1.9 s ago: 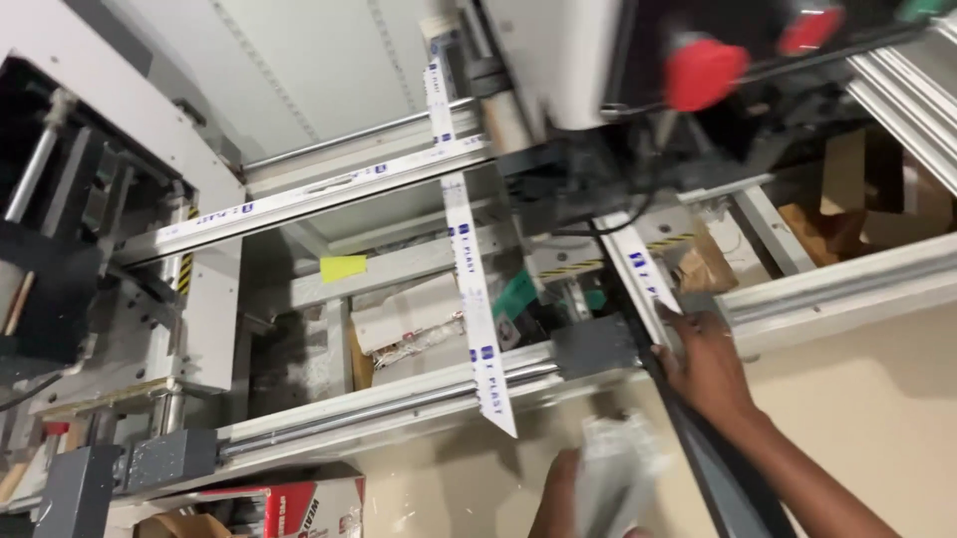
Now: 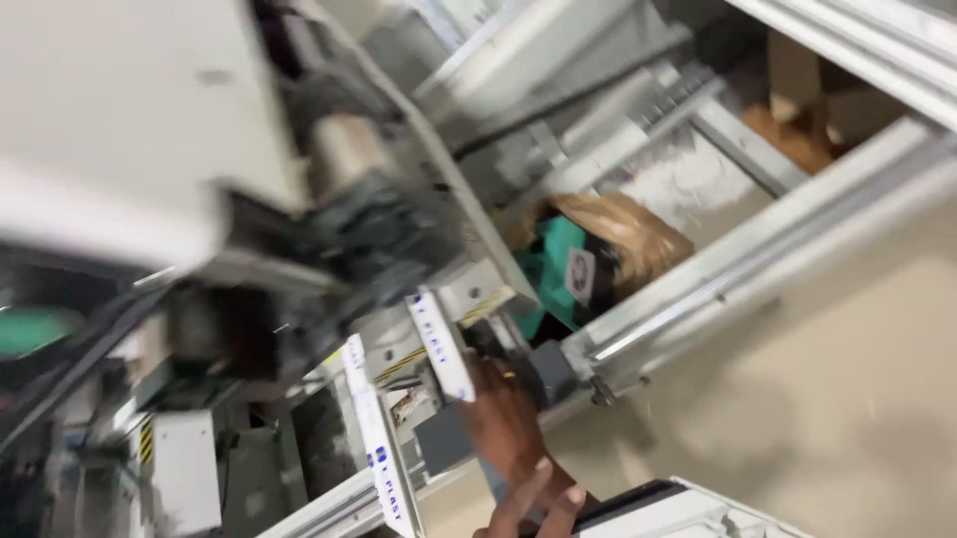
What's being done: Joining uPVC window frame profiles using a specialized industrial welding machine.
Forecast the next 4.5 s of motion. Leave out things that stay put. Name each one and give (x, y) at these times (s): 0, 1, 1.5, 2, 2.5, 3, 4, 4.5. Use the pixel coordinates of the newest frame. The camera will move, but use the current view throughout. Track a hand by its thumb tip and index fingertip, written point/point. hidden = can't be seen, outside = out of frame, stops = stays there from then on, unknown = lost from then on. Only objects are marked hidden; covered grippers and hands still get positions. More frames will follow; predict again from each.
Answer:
short white uPVC profile: (441, 347) outside outside outside (368, 449) outside hidden hidden
short white uPVC profile: (703, 516) (215, 493) outside outside outside outside outside outside
left hand: (563, 522)/(564, 492) (206, 459)/(158, 406) outside/(220, 537) outside outside outside outside outside
right hand: (469, 406)/(470, 350) (472, 371)/(472, 327) (429, 429)/(428, 391) (488, 372)/(505, 352) (526, 330)/(530, 310) (446, 513)/(456, 480) outside outside/(196, 519)

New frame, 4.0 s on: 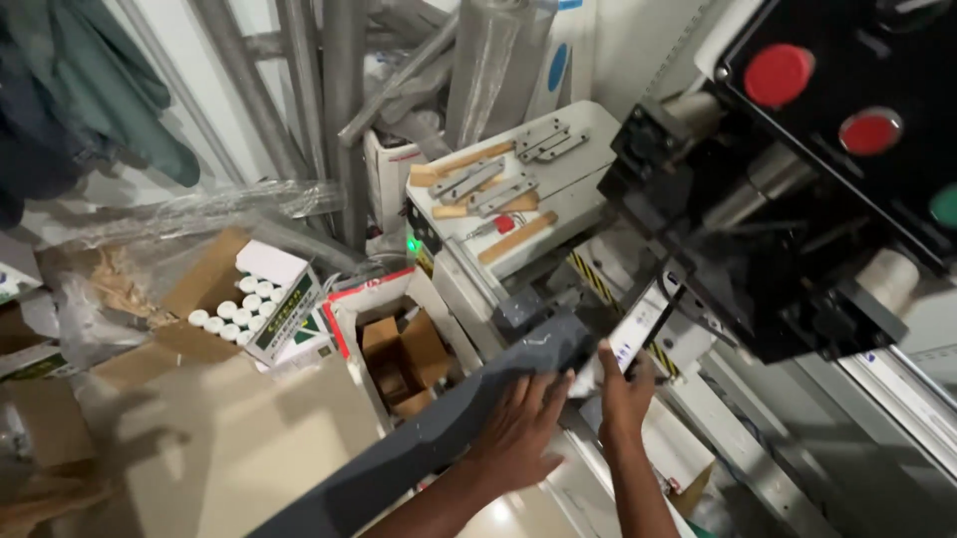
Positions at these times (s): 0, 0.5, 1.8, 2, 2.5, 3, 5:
short white uPVC profile: (631, 332) (617, 306) (610, 288) (610, 289) (608, 294) (603, 299) (611, 292)
left hand: (559, 457)/(567, 373) (585, 356)/(571, 319) (585, 325)/(577, 300) (586, 325)/(578, 300) (589, 323)/(577, 301) (589, 324)/(578, 300) (540, 390)/(528, 311)
right hand: (604, 353)/(619, 349) (620, 392)/(631, 386) (739, 243)/(851, 145) (754, 247)/(863, 141) (788, 291)/outside (798, 296)/outside unknown

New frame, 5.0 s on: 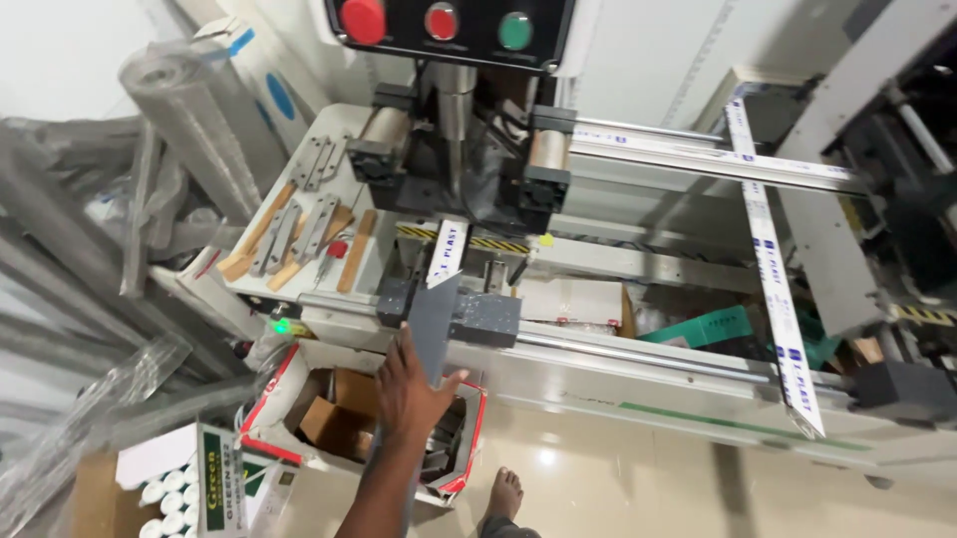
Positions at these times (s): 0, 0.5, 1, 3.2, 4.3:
long white uPVC profile: (767, 257) (767, 257) (767, 257) (736, 432) outside
left hand: (457, 368)/(399, 322) (453, 378)/(408, 332) (449, 380)/(408, 340) outside outside

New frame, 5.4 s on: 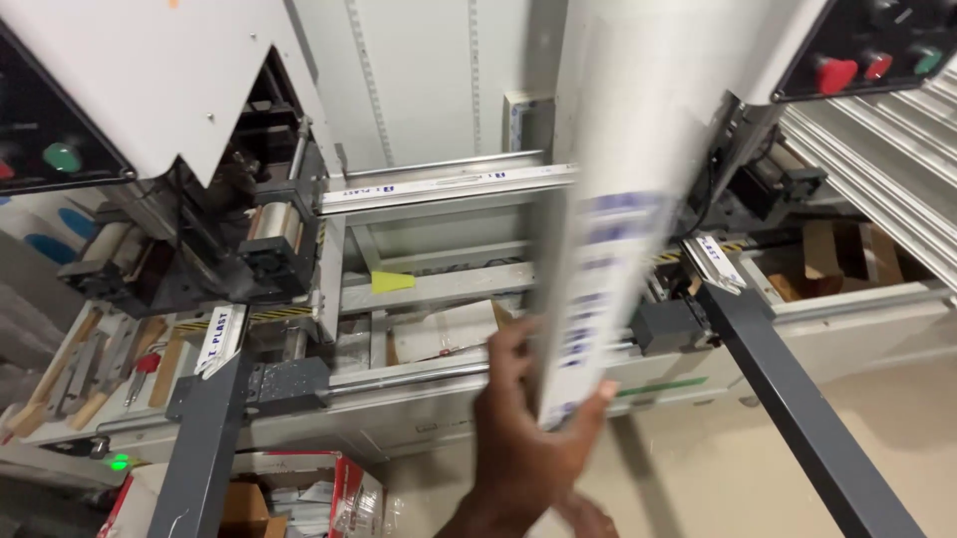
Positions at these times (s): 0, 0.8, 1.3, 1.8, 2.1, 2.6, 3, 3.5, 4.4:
long white uPVC profile: (621, 224) (500, 374) (517, 380) (490, 381) (489, 384) (491, 384) (479, 373) (477, 370) (480, 385)
left hand: (596, 390)/(542, 335) (535, 396)/(545, 362) (528, 392)/(530, 361) (462, 405)/(445, 372) (434, 401)/(413, 377) (444, 401)/(424, 379) (433, 396)/(411, 369) (432, 396)/(413, 368) (435, 407)/(414, 379)
right hand: (572, 502)/(600, 466) (601, 399)/(595, 347) (604, 392)/(594, 354) (600, 396)/(594, 353) (604, 393)/(594, 352) (619, 384)/(605, 347) (600, 378)/(595, 349) (605, 391)/(598, 349) (611, 381)/(598, 350)

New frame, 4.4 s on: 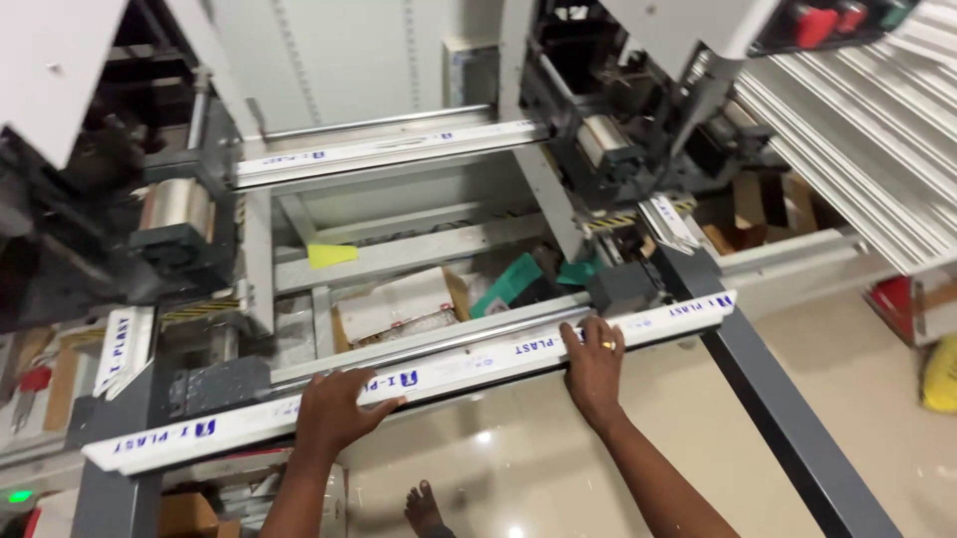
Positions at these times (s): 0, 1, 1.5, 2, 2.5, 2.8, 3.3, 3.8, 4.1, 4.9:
long white uPVC profile: (449, 374) (460, 405) (459, 407) (451, 400) (449, 405) (445, 399) (462, 404) (475, 404) (480, 403) (456, 403)
left hand: (402, 404)/(375, 375) (409, 440)/(381, 411) (381, 376)/(372, 385) (378, 370)/(369, 388) (366, 379)/(367, 378) (369, 365)/(363, 393) (384, 381)/(384, 373) (379, 373)/(358, 386) (379, 372)/(363, 385) (375, 367)/(365, 377)
right hand: (584, 355)/(570, 324) (591, 393)/(578, 353) (542, 359)/(552, 348) (535, 337)/(549, 360) (535, 343)/(553, 354) (546, 337)/(552, 331) (548, 345)/(559, 359) stops

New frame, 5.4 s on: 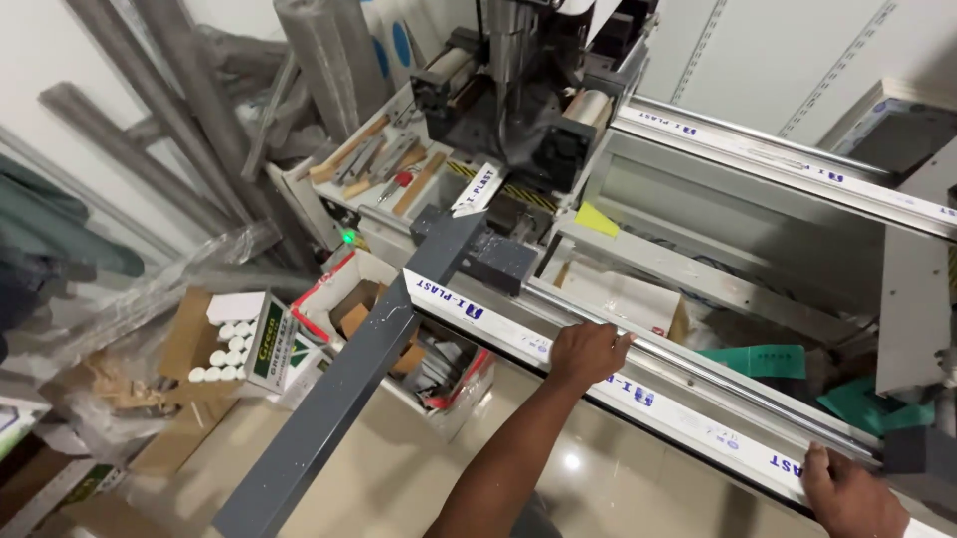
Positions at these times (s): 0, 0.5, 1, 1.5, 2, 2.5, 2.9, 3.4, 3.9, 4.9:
long white uPVC profile: (658, 409) (669, 418) (678, 423) (678, 423) (678, 426) (680, 435) (665, 428) stops
right hand: (813, 449)/(820, 457) (814, 450)/(819, 462) (817, 451)/(817, 457) (818, 454)/(815, 462) (816, 453)/(814, 460) (816, 460)/(816, 476) stops

